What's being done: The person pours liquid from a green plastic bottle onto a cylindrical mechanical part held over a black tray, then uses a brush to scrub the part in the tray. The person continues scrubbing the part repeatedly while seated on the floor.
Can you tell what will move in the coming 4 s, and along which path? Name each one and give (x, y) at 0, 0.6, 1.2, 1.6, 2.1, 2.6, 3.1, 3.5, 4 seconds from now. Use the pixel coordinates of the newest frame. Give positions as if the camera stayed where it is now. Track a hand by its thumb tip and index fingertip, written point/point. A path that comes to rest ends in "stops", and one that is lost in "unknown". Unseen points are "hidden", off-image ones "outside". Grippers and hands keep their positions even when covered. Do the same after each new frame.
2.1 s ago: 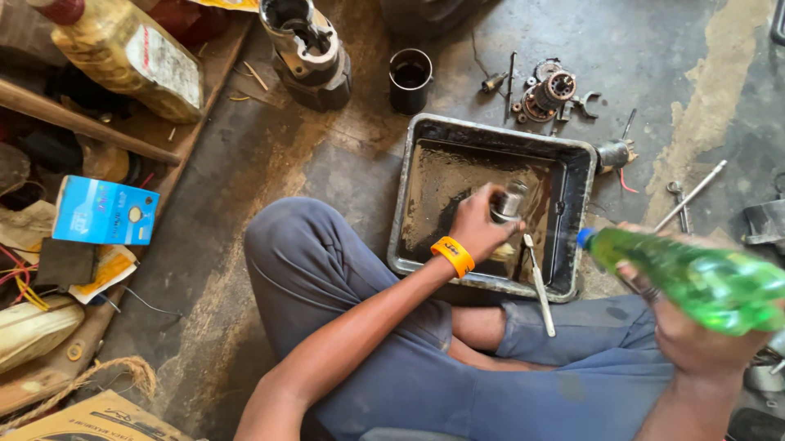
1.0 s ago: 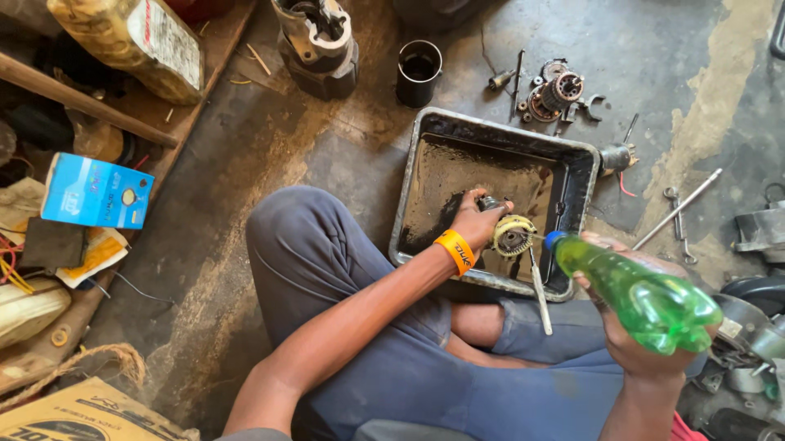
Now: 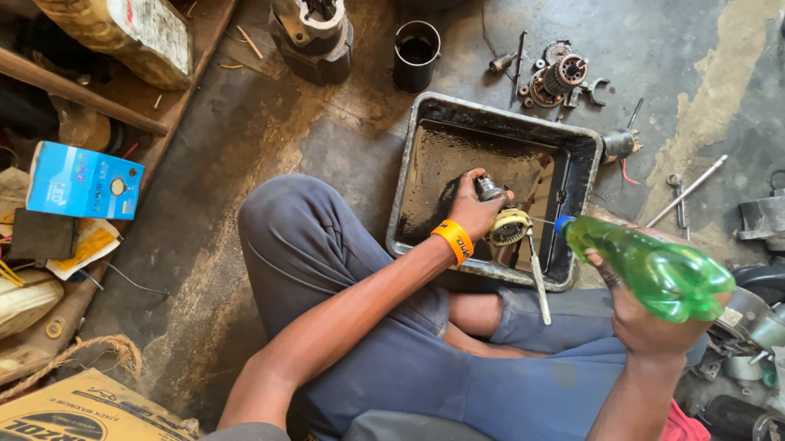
green plastic bottle with blue cap: (645, 265) (662, 262) (622, 282) (605, 273) (636, 268) (627, 257) (608, 250) (598, 260) (598, 255)
right hand: (606, 256)/(629, 235) (620, 255)/(655, 242) (580, 270)/(612, 255) (574, 266)/(596, 252) (596, 264)/(616, 253) (593, 260)/(599, 258) (570, 248)/(586, 242) (577, 256)/(586, 242) (571, 254)/(581, 245)

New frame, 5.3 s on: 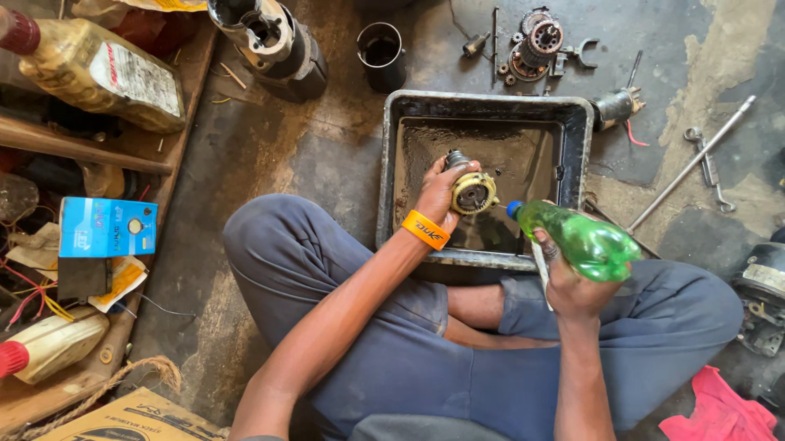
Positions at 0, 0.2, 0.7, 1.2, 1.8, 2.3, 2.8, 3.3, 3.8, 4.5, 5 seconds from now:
green plastic bottle with blue cap: (577, 239) (571, 236) (591, 218) (646, 218) (622, 211) (647, 217) (641, 209) (658, 206) (649, 209) (642, 217) (652, 203)
cylindrical metal part with cream gear ring: (469, 185) (469, 186) (472, 179) (470, 214) (479, 218) (490, 212) (505, 208) (513, 208) (511, 202) (507, 217) (506, 212)
left hand: (471, 165)/(465, 160) (473, 165)/(464, 159) (489, 175)/(471, 135) (496, 214)/(496, 208) (500, 219)/(502, 212) (499, 193)/(499, 184) (525, 222)/(507, 188) (511, 223)/(520, 189) (521, 217)/(513, 184) (516, 190)/(512, 203) (518, 204)/(515, 191)
right hand: (539, 230)/(566, 220) (534, 229)/(562, 216) (576, 217)/(592, 203) (637, 218)/(642, 202) (570, 219)/(586, 211) (593, 217)/(634, 205) (589, 208)/(609, 202) (603, 201)/(629, 192) (598, 211)/(624, 200) (591, 221)/(619, 203) (608, 214)/(627, 194)

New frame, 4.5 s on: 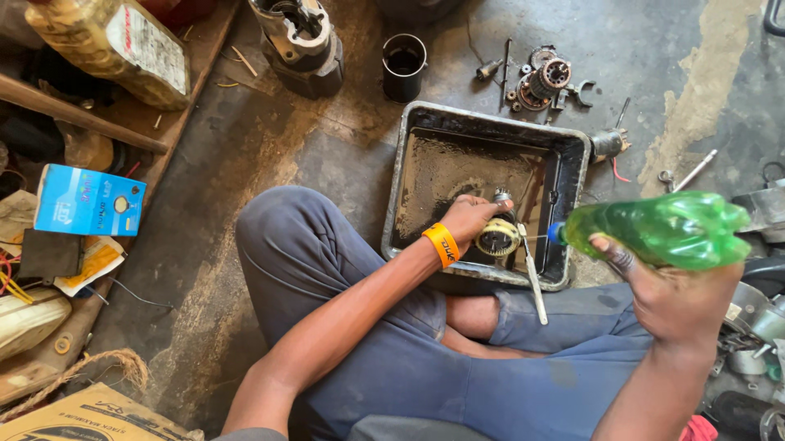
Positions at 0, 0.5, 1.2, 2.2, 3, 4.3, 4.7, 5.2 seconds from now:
green plastic bottle with blue cap: (653, 232) (661, 220) (643, 232) (700, 223) (653, 210) (633, 202) (628, 204) (697, 238)
cylindrical metal part with cream gear ring: (498, 227) (501, 221) (501, 222) (504, 201) hidden (442, 154) (336, 89) (317, 117)
left hand: (509, 202)/(503, 213) (514, 214)/(510, 202) (516, 218)/(504, 196) (517, 218)/(505, 186) (469, 203)/(465, 187) (466, 165)/(454, 126) (362, 91)/(323, 74) (336, 114)/(314, 107)
right hand: (605, 232)/(631, 218) (620, 227)/(638, 210) (614, 231)/(627, 216) (651, 223)/(695, 206) (652, 204)/(638, 193) (644, 196)/(630, 183) (642, 197)/(627, 186) (708, 227)/(680, 231)

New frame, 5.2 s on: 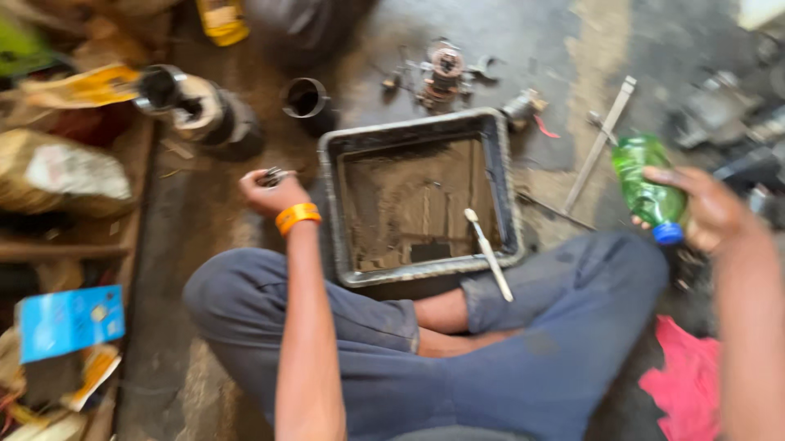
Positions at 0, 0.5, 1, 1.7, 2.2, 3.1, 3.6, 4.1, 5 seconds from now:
green plastic bottle with blue cap: (648, 186) (646, 228) (658, 216) (651, 228) stops
cylindrical metal part with cream gear ring: (272, 181) (278, 203) stops
small round metal plate: (446, 60) (446, 60) (446, 60) (446, 60) (446, 60) (446, 60) (446, 60) (446, 60) (385, 97)
left hand: (288, 173)/(265, 174) (256, 156)/(222, 149) (360, 167)/(337, 152) (405, 221)/(405, 215) (400, 229)/(398, 220) (436, 157)/(433, 150) (438, 108)/(423, 64) (439, 69)/(438, 52) (380, 105)/(379, 97)
right hand: (653, 173)/(636, 183) (652, 222)/(669, 218) (635, 215)/(663, 201) (568, 204)/(570, 194) (499, 215)/(497, 208) (476, 231)/(479, 217) (475, 225)/(480, 213) (480, 223)/(485, 211) (480, 225)/(486, 213)

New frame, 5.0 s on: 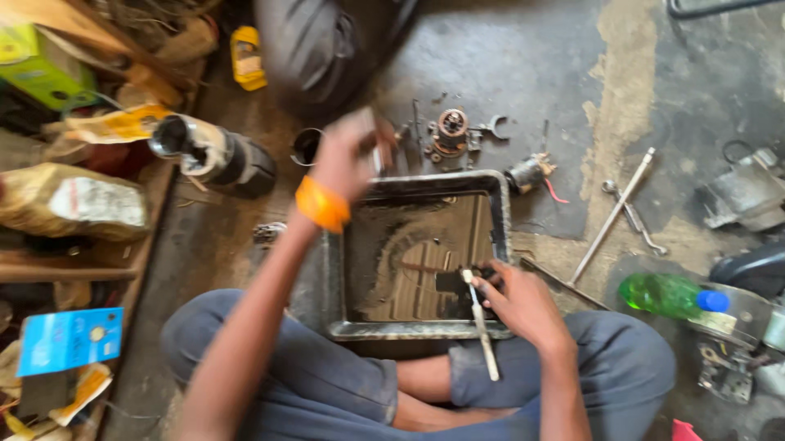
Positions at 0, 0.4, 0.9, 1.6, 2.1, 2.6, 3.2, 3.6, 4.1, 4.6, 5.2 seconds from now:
white toothbrush: (481, 325) (483, 331) (481, 324) (470, 282) (458, 283) (468, 281) (461, 290) (459, 296) (462, 282) (455, 284) (450, 282)
small round metal plate: (379, 152) (422, 260) (425, 251) hidden hidden hidden (424, 243) (429, 236) (422, 226) (417, 224) (416, 222)
left hand: (381, 151)/(381, 145) (426, 261)/(434, 241) (439, 265)/(448, 249) (414, 249)/(418, 219) (419, 243)/(407, 213) (420, 244)/(425, 212) (424, 248)/(421, 208) (437, 248)/(435, 212) (424, 236)/(429, 201) (430, 238)/(416, 210) (424, 236)/(418, 192)
right hand: (477, 281)/(487, 266) (477, 320)/(492, 286) (481, 324)/(493, 286) (476, 285)/(482, 270) (466, 285)/(470, 269) (473, 282)/(477, 269) (467, 300)/(474, 285) (472, 300)/(477, 284) (478, 291)/(480, 275) (470, 289)/(469, 275) (467, 295)/(462, 282)

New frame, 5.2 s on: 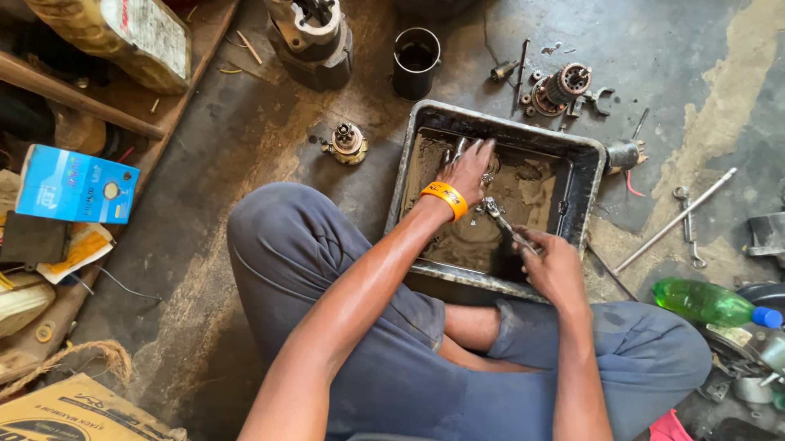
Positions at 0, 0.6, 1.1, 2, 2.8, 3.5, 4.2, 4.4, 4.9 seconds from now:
white toothbrush: (514, 234) (503, 206) (509, 207) (515, 211) (512, 215) (516, 211) (508, 217) (513, 207) (508, 234)
small round metal plate: (486, 168) (482, 171) (482, 175) (487, 179) (484, 181) (482, 182) (473, 179) stops
left hand: (477, 184)/(488, 138) (474, 177)/(491, 151) (472, 180)/(489, 150) (479, 176)/(483, 164) (474, 180)/(482, 162) (480, 190)/(479, 161) (469, 184)/(472, 164) (466, 183)/(469, 165) (470, 184)/(467, 151)
right hand: (521, 250)/(514, 237) (517, 215)/(508, 204) (519, 217)/(511, 205) (527, 223)/(518, 212) (521, 220)/(518, 207) (522, 220)/(517, 206) (518, 224)/(514, 217) (520, 221)/(513, 212) (519, 236)/(512, 225)

